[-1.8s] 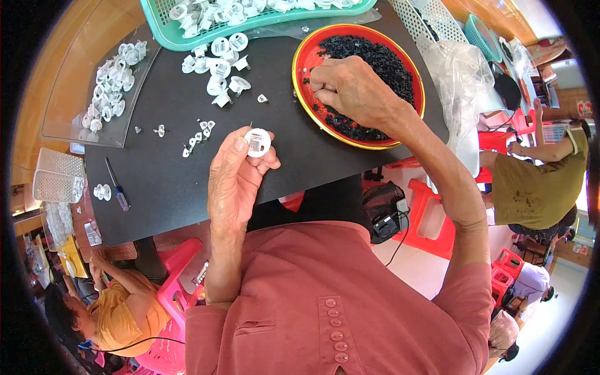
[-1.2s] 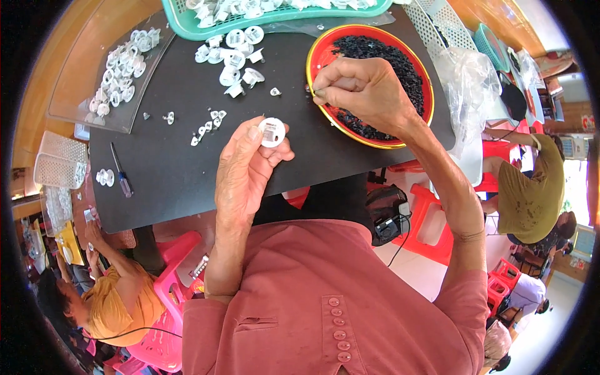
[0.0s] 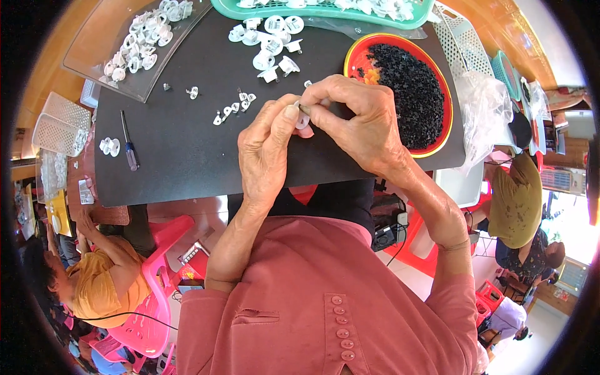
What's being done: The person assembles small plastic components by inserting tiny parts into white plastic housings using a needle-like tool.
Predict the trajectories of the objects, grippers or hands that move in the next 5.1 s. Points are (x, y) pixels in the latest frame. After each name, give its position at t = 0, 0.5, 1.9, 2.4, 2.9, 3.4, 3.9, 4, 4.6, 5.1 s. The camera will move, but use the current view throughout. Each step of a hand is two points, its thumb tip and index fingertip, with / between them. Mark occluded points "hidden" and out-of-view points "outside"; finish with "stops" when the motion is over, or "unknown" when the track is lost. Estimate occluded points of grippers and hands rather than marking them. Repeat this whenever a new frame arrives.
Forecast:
round white plastic housing: (301, 116) (301, 115) (308, 131) (306, 132) (305, 132) (304, 129) (296, 125) (294, 125) (298, 126) hidden
tiny black plastic insert: (299, 105) (300, 112) (309, 126) (305, 128) (306, 128) (304, 124) (295, 121) (295, 121) (296, 122) hidden
left hand: (290, 110)/(303, 100) (281, 106)/(310, 101) (290, 118)/(312, 118) (290, 119)/(312, 121) (290, 118)/(312, 124) (291, 116)/(312, 119) (278, 115)/(302, 113) (278, 115)/(301, 114) (284, 114)/(304, 113) (166, 25)/(168, 20)
right hand: (314, 110)/(311, 106) (315, 118)/(307, 102) (313, 141)/(313, 122) (310, 141)/(312, 121) (309, 138)/(313, 119) (309, 145)/(311, 119) (304, 141)/(299, 118) (301, 140)/(296, 118) (309, 138)/(301, 121) (304, 158)/(301, 137)

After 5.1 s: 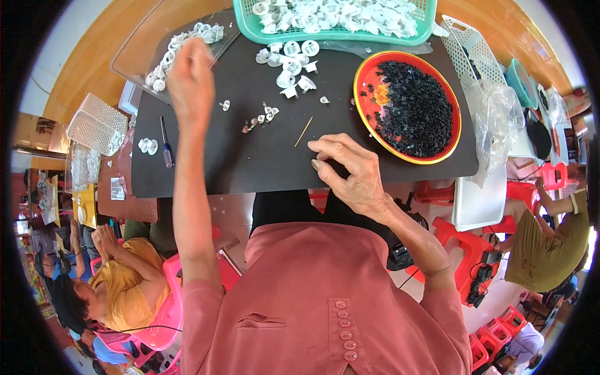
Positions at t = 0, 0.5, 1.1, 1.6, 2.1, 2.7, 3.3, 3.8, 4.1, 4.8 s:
round white plastic housing: (306, 84) (311, 102) (318, 127) (316, 141) (314, 143) (320, 148) (320, 150) (319, 148) (318, 141) (319, 139)
tiny black plastic insert: hidden hidden hidden hidden hidden hidden hidden hidden (340, 112) (317, 128)
left hand: (199, 49)/(201, 44) (301, 87)/(306, 72) (304, 140)/(318, 125) (298, 139)/(305, 124) (296, 132)/(318, 131) (304, 139)/(319, 134) (304, 140)/(319, 138) (303, 139)/(320, 135) (299, 134)/(315, 126) (304, 132)/(317, 125)
right hand: (317, 165)/(314, 145) (318, 169)/(312, 153) (333, 127)/(326, 118) (326, 133)/(318, 128) (321, 129)/(315, 126) (373, 91)/(376, 88) (376, 96)/(378, 92) (377, 95)/(377, 91) (349, 113)/(346, 105) (329, 129)/(328, 123)

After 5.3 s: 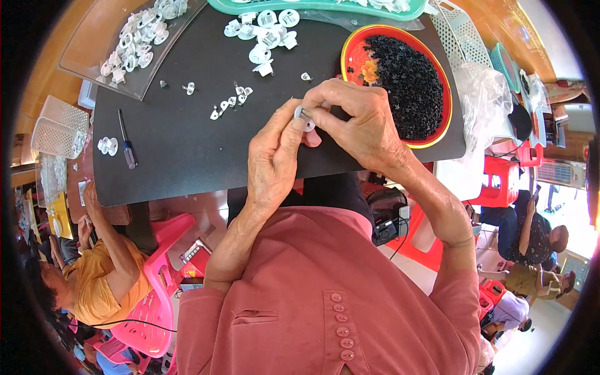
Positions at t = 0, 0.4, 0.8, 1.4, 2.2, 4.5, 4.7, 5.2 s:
round white plastic housing: (305, 119) (296, 114) (302, 115) (307, 123) (310, 130) (301, 119) (299, 115) hidden
tiny black plastic insert: (303, 112) (303, 112) (303, 111) (308, 118) (312, 126) (300, 115) (297, 111) hidden
left hand: (298, 119)/(306, 104) (283, 109)/(301, 99) (289, 111)/(309, 103) (289, 115)/(310, 109) (296, 120)/(316, 115) (288, 109)/(306, 106) (286, 106)/(305, 104) (141, 15)/(134, 14)
right hand: (314, 111)/(313, 104) (313, 121)/(304, 105) (322, 119)/(311, 102) (321, 132)/(306, 109) (316, 146)/(307, 110) (312, 137)/(308, 117) (308, 135)/(303, 116) (307, 147)/(298, 121)

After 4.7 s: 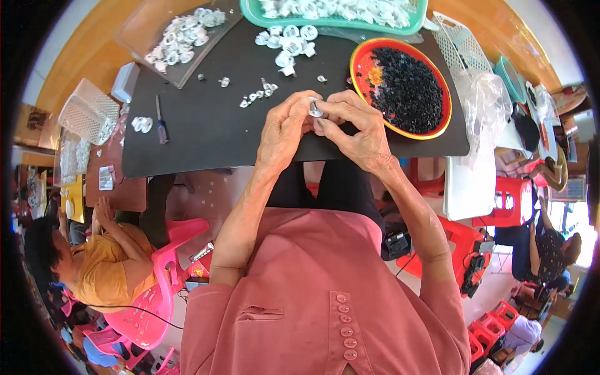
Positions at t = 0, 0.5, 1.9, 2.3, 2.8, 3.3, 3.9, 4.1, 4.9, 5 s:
round white plastic housing: (288, 70) (288, 70) (319, 116) (321, 115) (314, 120) stops
left hand: (306, 98)/(321, 100) (191, 16)/(185, 16) (304, 125)/(310, 107) (309, 118)/(314, 106) (302, 119)/(310, 106) (301, 123)/(308, 108) (305, 127)/(309, 110) (306, 126)/(310, 110) unknown
right hand: (323, 125)/(319, 108) (322, 136)/(315, 111) (330, 115)/(325, 105) (331, 120)/(328, 109) (328, 124)/(327, 108) (391, 79)/(388, 75) (365, 80)/(367, 78) (364, 80)/(366, 77) (369, 75)/(366, 70) (365, 77)/(365, 73)

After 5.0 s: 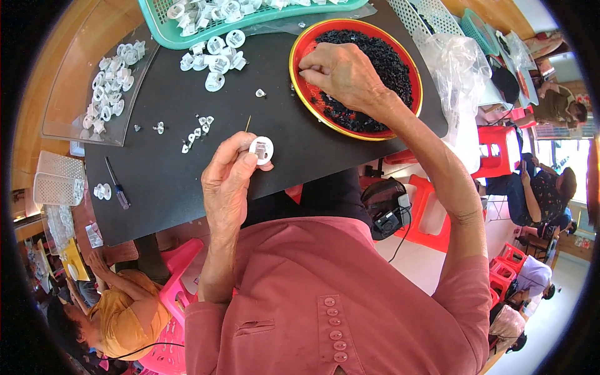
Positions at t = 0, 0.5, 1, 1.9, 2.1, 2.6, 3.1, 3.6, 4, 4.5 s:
round white plastic housing: (261, 150) (261, 150) (263, 150) (260, 154) (262, 157) (266, 164) (270, 155) (259, 147) (247, 144) (246, 142)
tiny black plastic insert: hidden hidden hidden hidden hidden hidden (305, 88) (277, 118) (259, 131) (250, 130)
left hand: (248, 155)/(253, 137) (250, 156)/(254, 137) (251, 157)/(255, 137) (249, 159)/(253, 141) (250, 161)/(254, 143) (257, 168)/(263, 151) (260, 160)/(266, 141) (243, 149)/(252, 131) (233, 149)/(240, 130) (237, 148)/(240, 128)
right hand: (310, 72)/(309, 67) (326, 67)/(331, 67) (326, 69)/(328, 66) (316, 74)/(319, 73) (320, 77)/(320, 75) (323, 76)/(324, 73) (311, 85)/(305, 82) (286, 119)/(280, 113) (268, 131)/(262, 127) (260, 133)/(254, 131)

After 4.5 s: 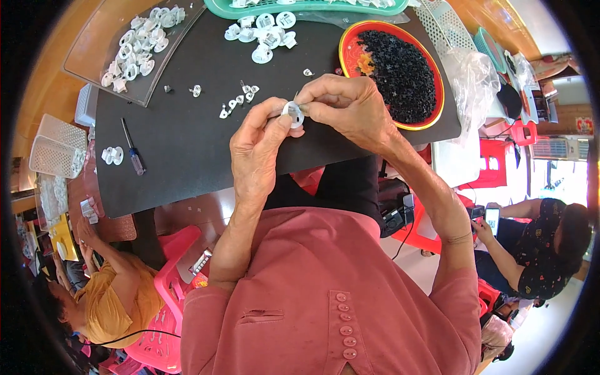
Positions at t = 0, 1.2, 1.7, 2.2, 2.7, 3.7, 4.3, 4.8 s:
left hand: (284, 118)/(287, 101) (295, 121)/(297, 105) (290, 120)/(293, 102) (296, 121)/(297, 103) (287, 118)/(292, 103) (269, 113)/(285, 101) (272, 108)/(287, 100) (172, 22)/(164, 12)
right hand: (308, 108)/(301, 106) (309, 106)/(308, 103) (307, 108)/(307, 104) (309, 106)/(309, 103) (308, 123)/(299, 106) (308, 134)/(300, 114) (316, 130)/(310, 100) (312, 136)/(304, 107)

